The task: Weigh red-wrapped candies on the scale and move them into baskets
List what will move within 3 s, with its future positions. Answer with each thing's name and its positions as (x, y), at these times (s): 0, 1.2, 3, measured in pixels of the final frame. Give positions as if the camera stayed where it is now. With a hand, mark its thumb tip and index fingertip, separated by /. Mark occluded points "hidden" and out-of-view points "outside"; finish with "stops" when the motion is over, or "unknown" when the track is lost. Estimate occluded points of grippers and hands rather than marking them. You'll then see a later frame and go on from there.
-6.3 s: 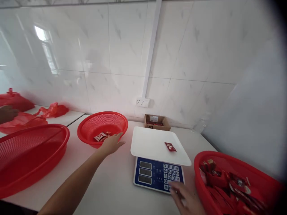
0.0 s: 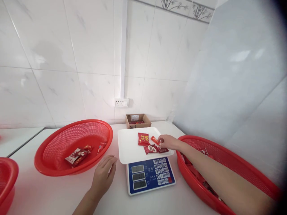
right hand: (161, 147)/(158, 143) (154, 137)/(154, 128) unknown

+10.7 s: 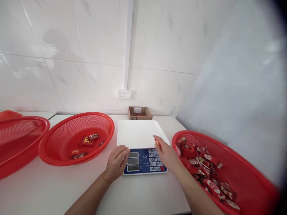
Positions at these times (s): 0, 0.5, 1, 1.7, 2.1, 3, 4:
small orange-red candy: (157, 142) (144, 129) stops
square red packet with gold lettering: hidden (188, 151) (187, 156) (198, 149) (212, 146) (194, 152) (194, 152)
rectangular red candy: hidden hidden hidden hidden hidden (190, 140) (146, 135)
left hand: (126, 155)/(131, 151) (125, 154)/(128, 150) (124, 154)/(127, 150) (124, 154)/(127, 150) (124, 153)/(127, 150) (123, 151)/(125, 146) (123, 151)/(125, 146)
right hand: (157, 143)/(154, 136) (194, 150)/(191, 147) (187, 160)/(185, 154) (201, 157)/(197, 146) (208, 152)/(211, 142) (192, 139)/(190, 135) unknown

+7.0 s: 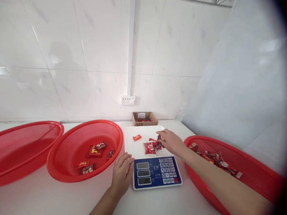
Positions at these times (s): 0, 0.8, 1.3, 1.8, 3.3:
right hand: (161, 139)/(156, 134) (160, 136)/(158, 132) (157, 139)/(154, 134) (158, 135)/(157, 130) (228, 180)/(219, 176)

